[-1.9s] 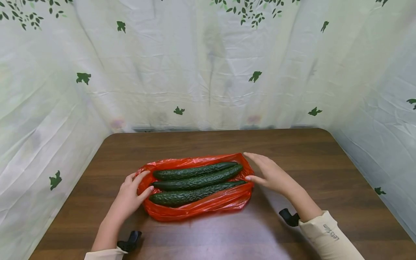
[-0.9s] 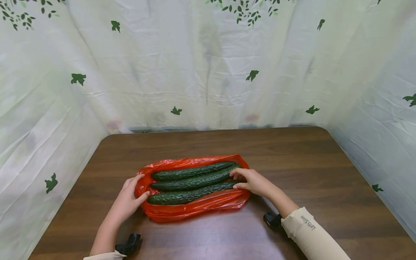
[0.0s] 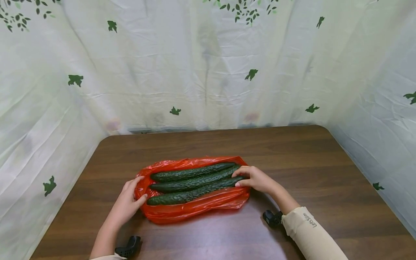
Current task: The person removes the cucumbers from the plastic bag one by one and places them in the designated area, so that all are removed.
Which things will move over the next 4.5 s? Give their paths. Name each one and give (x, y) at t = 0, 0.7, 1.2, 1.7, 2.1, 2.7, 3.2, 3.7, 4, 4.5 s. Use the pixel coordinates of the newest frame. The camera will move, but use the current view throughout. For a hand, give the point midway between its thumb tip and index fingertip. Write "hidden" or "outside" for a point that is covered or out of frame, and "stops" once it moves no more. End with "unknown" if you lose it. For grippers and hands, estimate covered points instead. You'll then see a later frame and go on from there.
long dark green cucumber: (192, 194) (193, 192) (195, 192) (195, 193) (196, 192) (209, 183) (236, 168) (271, 162) (285, 160) (294, 161)
right hand: (227, 181) (228, 177) (228, 176) (226, 176) (225, 178) (241, 170) (273, 161) (310, 159) (324, 160) (328, 162)

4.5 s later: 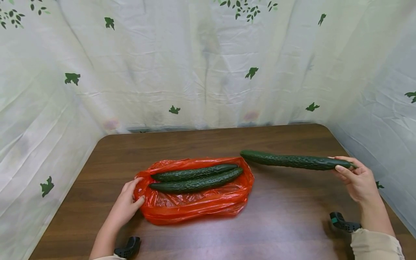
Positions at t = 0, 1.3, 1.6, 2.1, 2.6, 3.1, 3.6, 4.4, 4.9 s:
long dark green cucumber: (295, 161) (291, 161) (289, 162) (288, 160) stops
right hand: (330, 162) (322, 157) (319, 159) (320, 159) (323, 155) (301, 147) (265, 148) (225, 167) (224, 172)

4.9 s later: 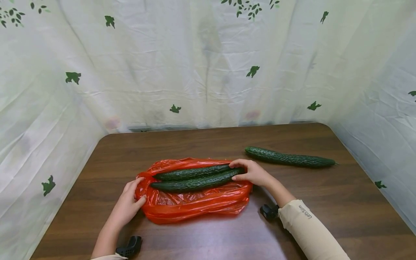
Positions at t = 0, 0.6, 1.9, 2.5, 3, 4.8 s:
long dark green cucumber: (197, 183) (198, 185) (207, 178) (241, 167) (273, 167) (289, 171)
right hand: (225, 172) (225, 176) (238, 170) (275, 166) (305, 171) (321, 170)

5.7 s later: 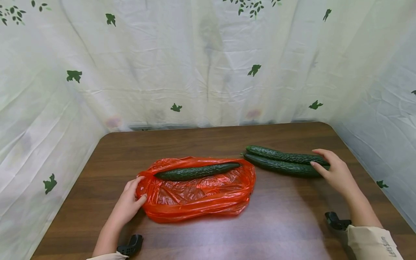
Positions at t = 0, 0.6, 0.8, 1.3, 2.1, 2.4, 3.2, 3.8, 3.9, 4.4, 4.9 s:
long dark green cucumber: (198, 172) (198, 172) (198, 172) (197, 172) (198, 172) (198, 172) (201, 173) (214, 171) (219, 171) (251, 168) (284, 171)
right hand: (305, 157) (254, 155) (239, 159) (218, 168) (217, 167) (216, 167) (221, 166) (241, 166) (246, 166) (281, 169) (314, 177)

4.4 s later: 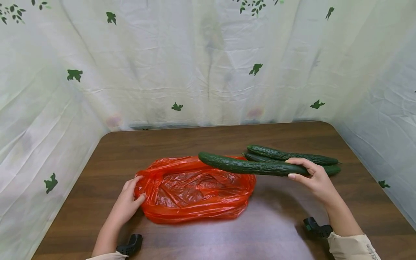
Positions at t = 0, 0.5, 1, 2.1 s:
long dark green cucumber: (252, 168) (286, 171) (308, 180) hidden
right hand: (283, 169) (316, 177) (336, 185) unknown

